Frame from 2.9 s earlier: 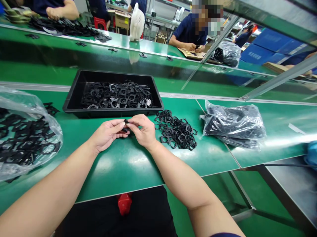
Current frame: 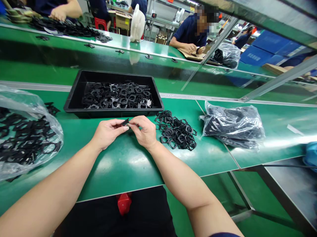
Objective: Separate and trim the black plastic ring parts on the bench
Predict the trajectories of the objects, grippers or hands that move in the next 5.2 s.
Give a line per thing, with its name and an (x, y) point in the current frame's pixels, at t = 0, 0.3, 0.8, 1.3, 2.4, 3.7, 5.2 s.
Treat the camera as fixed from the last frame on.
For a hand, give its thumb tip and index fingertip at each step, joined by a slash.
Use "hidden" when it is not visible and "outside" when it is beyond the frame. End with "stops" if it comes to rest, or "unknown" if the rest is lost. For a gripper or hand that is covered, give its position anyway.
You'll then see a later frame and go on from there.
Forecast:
left hand: (129, 129)/(129, 122) (129, 129)/(129, 123) (127, 125)/(126, 120) (128, 127)/(127, 122) (124, 123)/(121, 115) (115, 117)/(115, 117) (55, 114)/(58, 117)
right hand: (130, 124)/(128, 125) (130, 125)/(129, 126) (132, 121)/(132, 119) (131, 124)/(129, 124) (129, 124)/(130, 122) (156, 126)/(154, 127) (132, 124)/(131, 123)

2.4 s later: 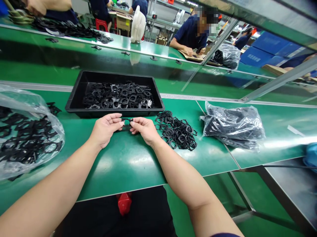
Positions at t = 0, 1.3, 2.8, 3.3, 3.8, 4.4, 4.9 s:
flat black plastic frame with hole: hidden hidden (66, 120) (126, 125) (125, 125) (125, 125) (127, 127)
left hand: (125, 123)/(122, 115) (116, 117)/(116, 117) (57, 114)/(60, 116) (132, 127)/(129, 117) (131, 129)/(130, 119) stops
right hand: (130, 124)/(131, 122) (156, 127)/(155, 127) (133, 124)/(132, 123) (136, 122)/(137, 119) (130, 125)/(131, 122) (131, 125)/(132, 121) (131, 126)/(132, 120)

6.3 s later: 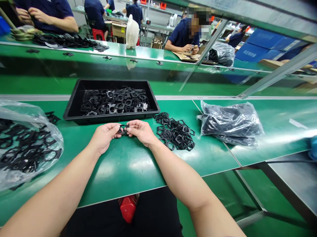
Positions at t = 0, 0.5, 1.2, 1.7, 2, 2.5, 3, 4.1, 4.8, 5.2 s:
left hand: (122, 126)/(122, 126) (121, 126)/(117, 121) (122, 126)/(121, 125) (122, 127)/(121, 122) (124, 127)/(128, 128) (125, 129)/(128, 128) (124, 129)/(128, 128) (125, 131)/(128, 125) (125, 129)/(125, 124) (127, 131)/(127, 126)
right hand: (126, 130)/(127, 125) (126, 130)/(127, 125) (127, 129)/(129, 124) (127, 127)/(128, 126) (129, 123)/(131, 126) (127, 129)/(127, 130) (128, 129)/(127, 130) (128, 128)/(131, 128) stops

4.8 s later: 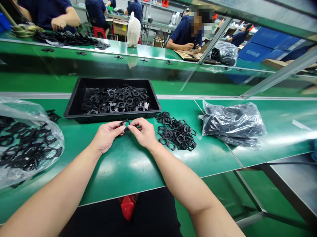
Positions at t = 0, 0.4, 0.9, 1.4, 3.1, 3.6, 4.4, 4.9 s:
black plastic ring: (126, 125) (127, 127) (127, 127) (127, 128) (128, 132) (128, 133) (128, 130) hidden
flat black plastic frame with hole: (125, 127) (126, 129) (126, 129) (126, 131) (127, 134) (127, 136) (127, 132) hidden
right hand: (129, 126)/(131, 126) (131, 126)/(130, 126) (129, 126)/(131, 126) (130, 127)/(127, 124) (129, 135)/(129, 127) (128, 140)/(130, 129) (130, 126)/(135, 126) (147, 128)/(148, 126)

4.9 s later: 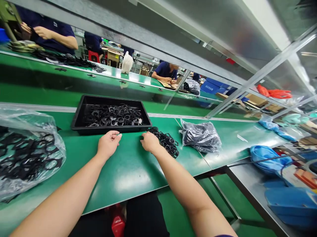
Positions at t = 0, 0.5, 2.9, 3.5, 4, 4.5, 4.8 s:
black plastic ring: (142, 138) (132, 138) (126, 142) hidden hidden (128, 139) (126, 139)
right hand: (141, 140)/(142, 138) (135, 134)/(133, 131) (126, 142)/(127, 140) unknown

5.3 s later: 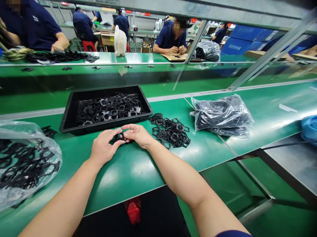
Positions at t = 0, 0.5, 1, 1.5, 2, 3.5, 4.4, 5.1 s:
left hand: (123, 140)/(121, 130) (123, 140)/(122, 130) (123, 139)/(121, 130) (123, 139)/(119, 129) (117, 131)/(118, 131) (116, 133)/(116, 130) (119, 134)/(123, 137) (120, 136)/(123, 137)

